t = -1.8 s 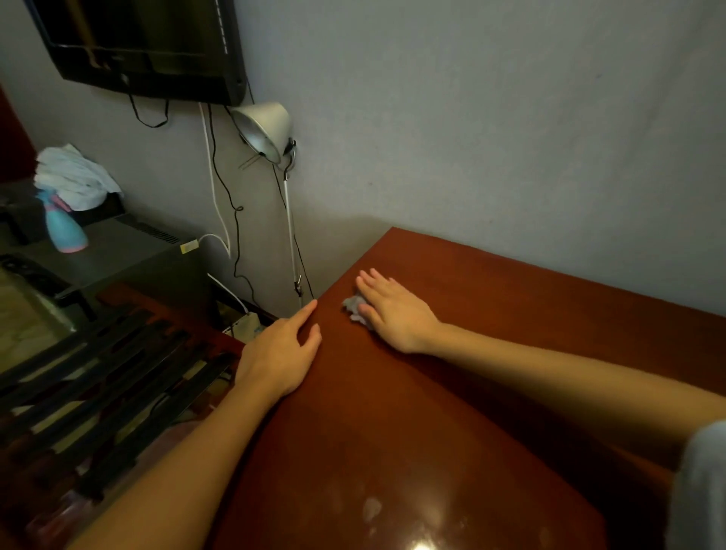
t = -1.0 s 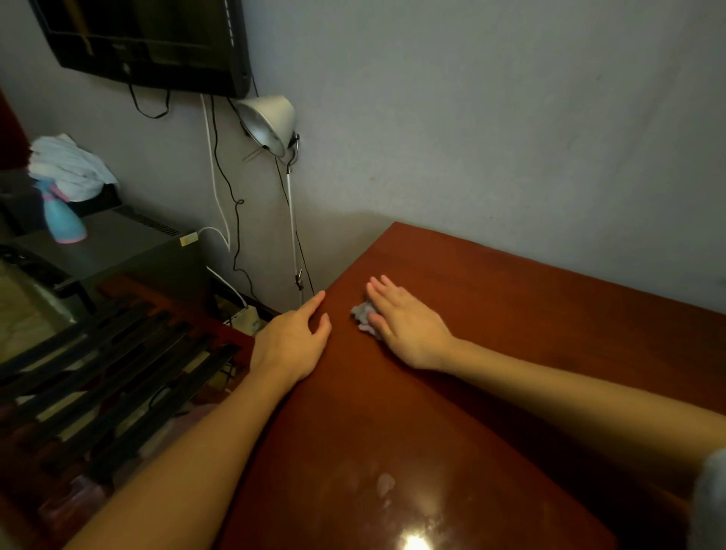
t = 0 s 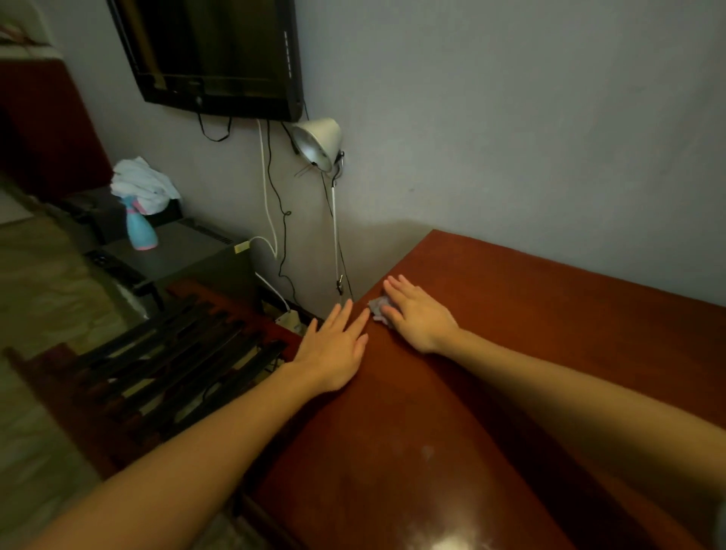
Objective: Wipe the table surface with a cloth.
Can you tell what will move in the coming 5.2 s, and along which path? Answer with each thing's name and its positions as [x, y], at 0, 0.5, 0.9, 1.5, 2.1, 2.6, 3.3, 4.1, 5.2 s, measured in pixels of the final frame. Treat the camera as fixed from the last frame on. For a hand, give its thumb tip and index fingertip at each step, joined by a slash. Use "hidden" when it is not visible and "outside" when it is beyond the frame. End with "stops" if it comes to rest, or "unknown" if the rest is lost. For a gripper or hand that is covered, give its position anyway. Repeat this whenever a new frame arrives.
small grey cloth: [381, 308] [441, 324] [359, 332] [384, 386] [396, 328] [305, 388] [309, 466] [277, 495] [460, 467]
left hand: [366, 330]/[366, 302] [365, 332]/[369, 305] [328, 345]/[324, 317] [297, 379]/[290, 339] [295, 377]/[292, 342] [293, 378]/[290, 342] [295, 377]/[288, 345] [287, 378]/[294, 348] [352, 411]/[355, 369]
right hand: [382, 304]/[386, 278] [442, 318]/[451, 290] [364, 325]/[369, 297] [388, 377]/[388, 333] [401, 323]/[409, 296] [312, 378]/[315, 337] [312, 475]/[329, 397] [280, 482]/[297, 417] [473, 465]/[472, 402]

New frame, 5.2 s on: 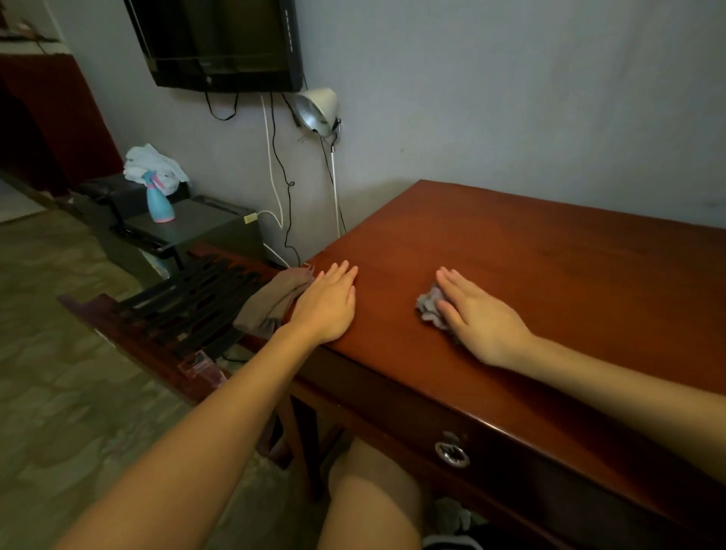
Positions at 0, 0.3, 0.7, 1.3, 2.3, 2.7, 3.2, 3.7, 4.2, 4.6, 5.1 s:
small grey cloth: [431, 307] [363, 336] [431, 304] [457, 258] [457, 278] [462, 231] [434, 250] [483, 227] [466, 208] [456, 229] [472, 194]
left hand: [353, 282]/[354, 260] [351, 283]/[353, 259] [354, 283]/[355, 259] [396, 263]/[379, 242] [412, 252]/[397, 231] [427, 240]/[419, 223] [426, 243]/[417, 222] [428, 243]/[418, 222] [428, 242]/[420, 220] stops
right hand: [438, 298]/[439, 267] [369, 321]/[371, 284] [437, 293]/[440, 268] [465, 250]/[468, 232] [465, 268]/[466, 241] [469, 224]/[475, 209] [440, 244]/[439, 222] [489, 220]/[492, 207] [472, 202]/[471, 192] [463, 224]/[459, 205] [477, 189]/[482, 187]

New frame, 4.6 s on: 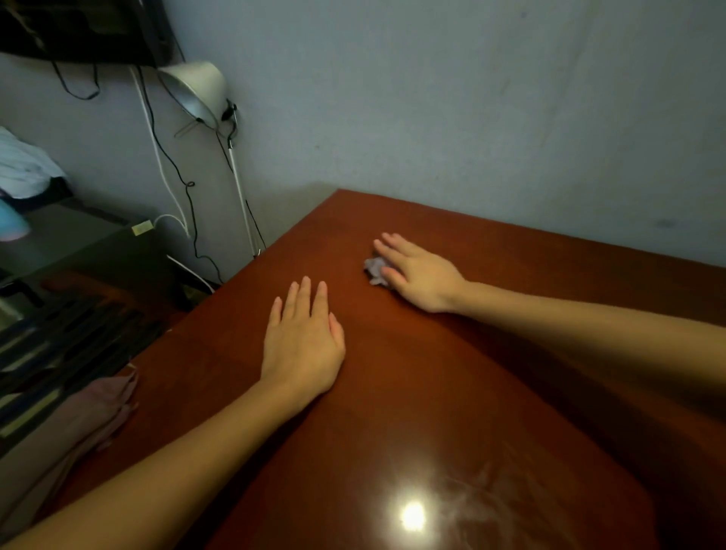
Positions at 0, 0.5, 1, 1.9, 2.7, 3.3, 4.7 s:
small grey cloth: [377, 270] [401, 211] [391, 270] [453, 263] [527, 248] [433, 246] [438, 336]
right hand: [384, 265]/[380, 236] [405, 207]/[413, 201] [392, 267]/[395, 234] [448, 263]/[459, 233] [518, 250]/[537, 229] [427, 249]/[438, 223] [432, 340]/[436, 292]

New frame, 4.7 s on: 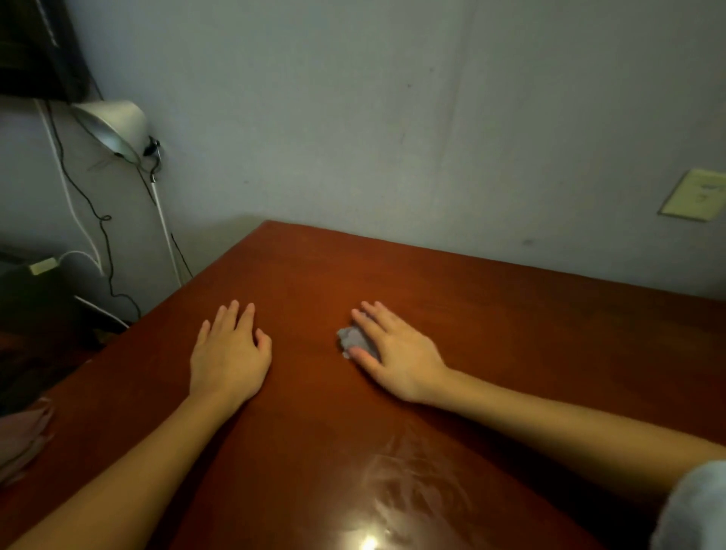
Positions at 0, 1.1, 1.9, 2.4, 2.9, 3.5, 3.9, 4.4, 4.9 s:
small grey cloth: [355, 341] [285, 374] [260, 494] [373, 481] [230, 514] outside outside outside outside
left hand: [262, 321]/[247, 293] [249, 345]/[244, 304] [237, 424]/[232, 373] [236, 427]/[230, 376] [239, 430]/[234, 380] [240, 425]/[234, 378] [237, 444]/[240, 394] [355, 479]/[348, 419] [361, 483]/[348, 423]
right hand: [349, 345]/[353, 304] [282, 378]/[292, 334] [258, 501]/[272, 421] [371, 492]/[378, 421] [229, 511]/[256, 432] outside/[309, 502] outside/[488, 479] outside/[398, 484] outside

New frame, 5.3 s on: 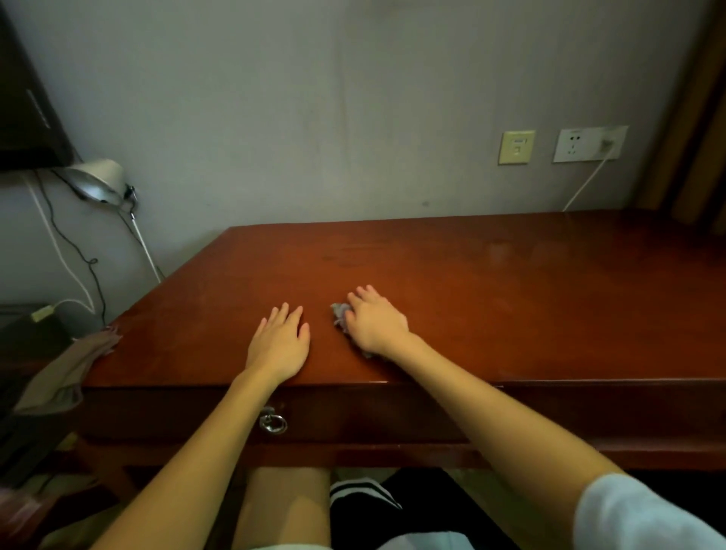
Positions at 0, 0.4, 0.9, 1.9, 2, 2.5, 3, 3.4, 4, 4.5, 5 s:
small grey cloth: [343, 316] [359, 355] [360, 291] [382, 284] [378, 297] [317, 276] [394, 274] [384, 271] [380, 267] [373, 271] [332, 277]
left hand: [304, 321]/[297, 301] [305, 320]/[297, 302] [301, 320]/[297, 299] [302, 318]/[297, 296] [302, 319]/[296, 296] [302, 316]/[295, 290] [312, 278]/[301, 262] stops
right hand: [347, 307]/[353, 291] [366, 346]/[369, 314] [363, 284]/[369, 272] [382, 277]/[389, 266] [379, 292]/[383, 275] [317, 271]/[321, 267] [387, 236]/[402, 239] [373, 269]/[384, 259] [373, 213]/[375, 213] [360, 261]/[349, 261] [326, 281]/[316, 263]

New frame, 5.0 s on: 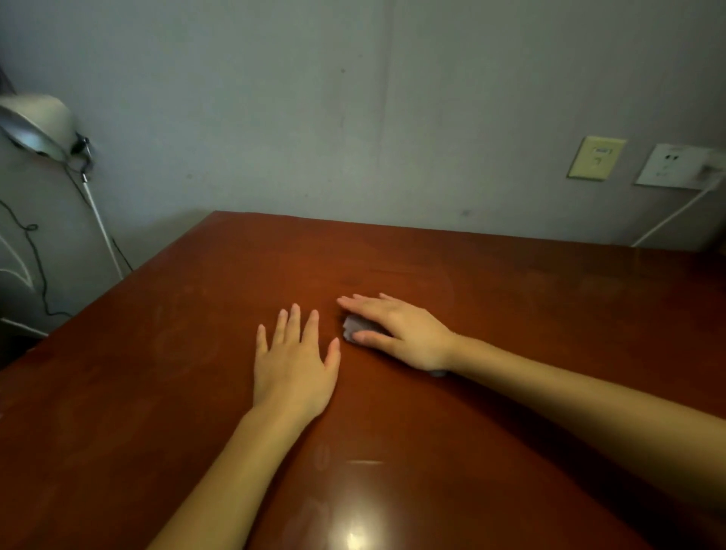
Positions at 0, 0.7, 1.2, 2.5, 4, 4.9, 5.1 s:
small grey cloth: [365, 331] [411, 313] [399, 269] [413, 289] [441, 239] [464, 232] [465, 251]
left hand: [335, 331]/[313, 299] [337, 329]/[315, 298] [368, 291]/[354, 264] [373, 280]/[357, 256] [382, 280]/[379, 257] [425, 272]/[397, 248] [425, 272]/[397, 250]
right hand: [352, 332]/[338, 297] [412, 316]/[385, 297] [391, 271]/[380, 254] [414, 291]/[392, 273] [437, 238]/[435, 228] [464, 230]/[462, 226] [471, 255]/[458, 241]

